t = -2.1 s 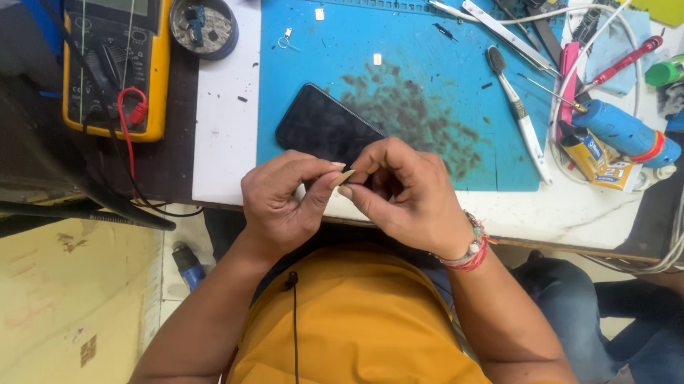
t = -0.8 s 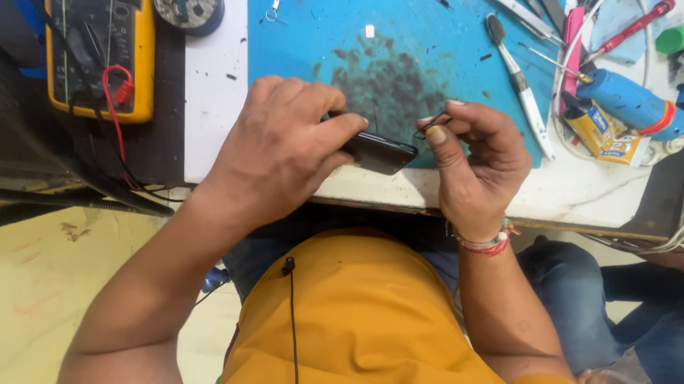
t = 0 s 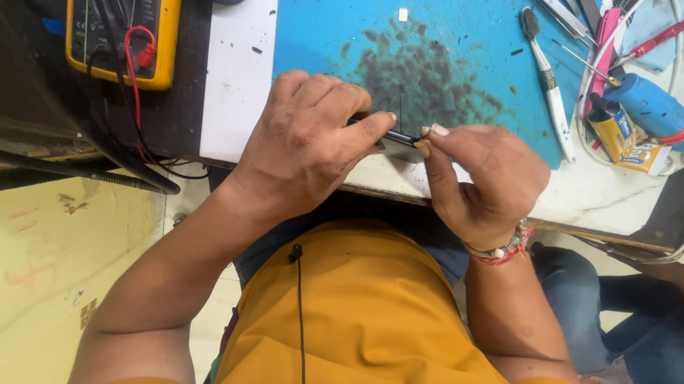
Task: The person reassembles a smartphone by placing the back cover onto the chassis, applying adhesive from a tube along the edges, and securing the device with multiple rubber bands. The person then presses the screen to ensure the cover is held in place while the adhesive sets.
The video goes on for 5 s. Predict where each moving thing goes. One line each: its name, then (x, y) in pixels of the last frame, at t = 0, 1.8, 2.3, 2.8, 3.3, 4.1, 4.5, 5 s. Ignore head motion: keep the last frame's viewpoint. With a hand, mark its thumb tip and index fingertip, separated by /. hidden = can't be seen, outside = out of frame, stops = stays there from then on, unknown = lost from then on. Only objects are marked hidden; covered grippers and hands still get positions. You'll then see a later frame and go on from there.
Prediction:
dark blue smartphone with cloud wallpaper: (369, 127) (383, 135) (383, 132) (380, 132) (387, 135) (420, 158) (407, 172) (404, 171)
SIM card tray: (419, 140) (408, 20) stops
flat metal tweezers: (566, 18) (566, 18) (566, 18) (539, 53) (592, 49) stops
white charging cable: hidden hidden hidden (523, 48) (559, 40) stops
left hand: (372, 133)/(380, 118) (380, 138)/(398, 110) (384, 158)/(400, 109) (385, 151)/(398, 115) (385, 153)/(382, 105) (345, 156)/(350, 117) (342, 161)/(351, 125) (352, 164)/(358, 124)

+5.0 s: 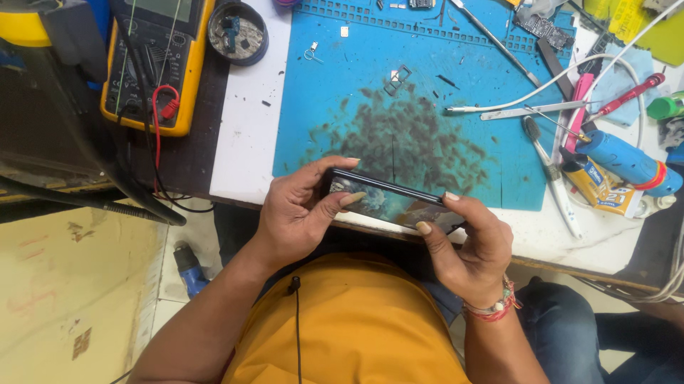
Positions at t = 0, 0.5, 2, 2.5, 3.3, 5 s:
dark blue smartphone with cloud wallpaper: (395, 203) (421, 200) (577, 108) stops
SIM card tray: (398, 80) (398, 80) (357, 109) (372, 132) (399, 173) (517, 228)
small white SIM card: (394, 76) (394, 76) hidden (420, 113) (404, 176) hidden
left hand: (351, 197)/(356, 162) (353, 200)/(353, 156) (354, 131)/(346, 141) (365, 122)/(355, 88) (393, 161)/(377, 164) unknown
right hand: (424, 224)/(452, 197) (464, 215)/(488, 191) (388, 66)/(396, 61) (420, 110)/(432, 112) (414, 180)/(420, 156) (514, 240)/(539, 220)

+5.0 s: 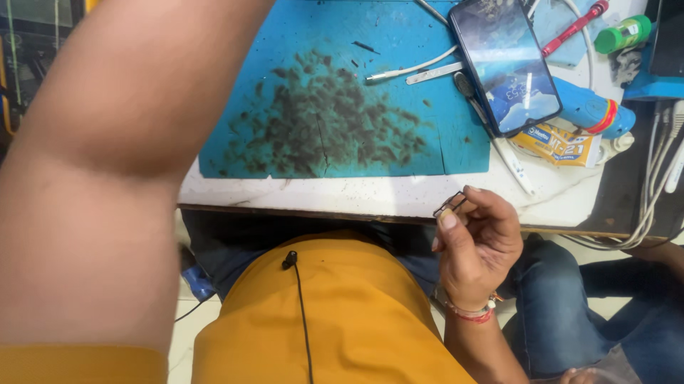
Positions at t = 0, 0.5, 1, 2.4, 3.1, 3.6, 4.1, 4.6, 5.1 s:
dark blue smartphone with cloud wallpaper: (504, 64) (504, 64) (504, 64) (504, 64) (504, 64) (504, 64) (504, 64) (494, 42) outside
SIM card tray: (450, 205) (408, 158) (351, 143) hidden hidden hidden hidden hidden hidden
blue smartphone body with open chassis: hidden (308, 154) (292, 152) (300, 155) (253, 109) (251, 111) (255, 114) (261, 118) (276, 113)
phone display panel with Meetoo film: hidden hidden hidden hidden (253, 105) (251, 108) (254, 111) (261, 115) (276, 110)
green rubber band: hidden hidden hidden hidden (256, 180) (272, 173) (274, 176) (280, 180) (292, 174)
right hand: (448, 219)/(469, 194) (408, 167)/(429, 151) (355, 142)/(357, 134) (365, 165)/(358, 139) outside outside outside (449, 89)/(521, 26) outside

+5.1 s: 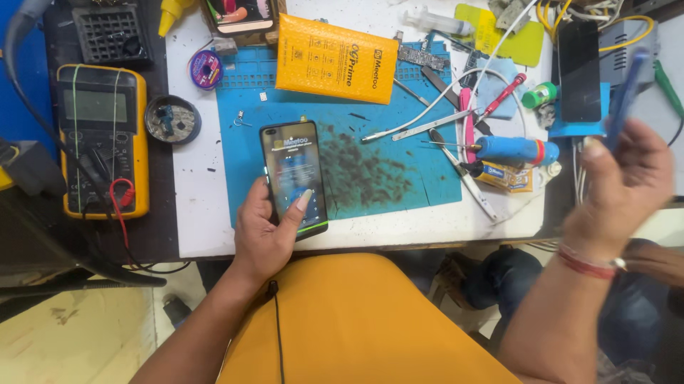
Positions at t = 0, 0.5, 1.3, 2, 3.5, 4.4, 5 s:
blue smartphone body with open chassis: (294, 180) (310, 182) (297, 180) (305, 195) (285, 221) (279, 202) (333, 188)
phone display panel with Meetoo film: (294, 178) (305, 180) (295, 178) (327, 184) hidden hidden (341, 184)
green rubber band: (312, 227) (318, 231) (311, 228) (336, 239) (335, 263) hidden hidden
left hand: (304, 200)/(298, 182) (313, 200)/(304, 187) (303, 201)/(297, 187) (328, 212)/(326, 188) (298, 185)/(311, 169) (304, 190)/(307, 159) (366, 214)/(352, 150)
right hand: (597, 151)/(629, 132) (599, 189)/(622, 177) (578, 193)/(602, 178) (386, 223)/(383, 194) (303, 279)/(330, 243) (385, 178)/(399, 203) (381, 183)/(389, 167)

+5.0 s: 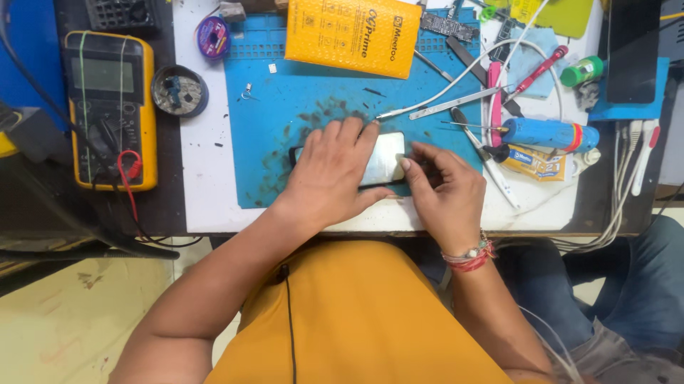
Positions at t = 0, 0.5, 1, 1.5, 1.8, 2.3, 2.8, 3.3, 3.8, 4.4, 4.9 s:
blue smartphone body with open chassis: (351, 163) (344, 162) (339, 163) (336, 166) (336, 166) (336, 166) (335, 166) (348, 165) stops
phone display panel with Meetoo film: (361, 161) (353, 165) (353, 165) (358, 153) (344, 132) (354, 130) (348, 132) (356, 128) (345, 136) (350, 127) (344, 144)
yellow adhesive tube: (532, 162) (532, 162) (532, 162) (532, 162) (532, 162) (532, 162) (532, 162) (532, 162) (532, 162) (524, 165) (547, 165)
left hand: (386, 194)/(375, 124) (360, 198)/(346, 127) (361, 197)/(344, 126) (357, 180)/(342, 136) (325, 146)/(321, 116) (312, 154)/(324, 132) (318, 148)/(317, 133) (319, 145)/(318, 135) (319, 151)/(304, 107) (300, 143)/(296, 120) (309, 159)/(277, 110)
right hand: (404, 162)/(415, 145) (406, 166)/(415, 151) (415, 161)/(427, 153) (415, 158)/(421, 140) (419, 159)/(430, 139) (376, 175)/(389, 154) (329, 147)/(340, 151) (458, 122)/(461, 122) (548, 141)/(597, 126) (527, 158)/(538, 150) (525, 172)/(557, 163)

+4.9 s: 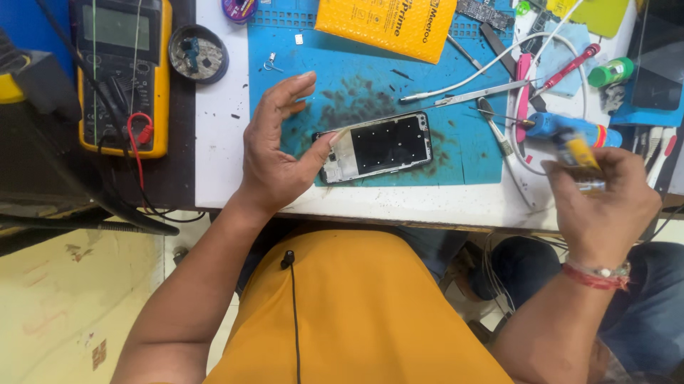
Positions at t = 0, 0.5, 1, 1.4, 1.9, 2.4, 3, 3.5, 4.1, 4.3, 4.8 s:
phone display panel with Meetoo film: (369, 124) (371, 107) (377, 111) (378, 108) (378, 110) (381, 110) (379, 110) (380, 108) (373, 114) stops
yellow adhesive tube: (580, 158) (410, 199) (363, 195) (398, 194) (376, 155) (361, 153) (382, 152) (422, 146) (449, 148) (411, 172) (346, 157)
left hand: (335, 137)/(308, 80) (313, 143)/(331, 131) (330, 147)/(344, 144) (206, 116)/(233, 117) (316, 153)/(305, 112) (321, 150)/(312, 111) (321, 150)/(311, 114) (321, 149)/(312, 114) (322, 148)/(312, 113) (322, 150)/(314, 112) (313, 167)/(309, 113)
right hand: (552, 165)/(586, 157) (414, 211)/(404, 173) (386, 214)/(362, 183) (411, 205)/(401, 182) (385, 165)/(398, 143) (372, 162)/(386, 141) (396, 157)/(412, 142) (436, 150)/(453, 137) (464, 151)/(481, 142) (429, 171)/(443, 157) (366, 160)/(378, 141)

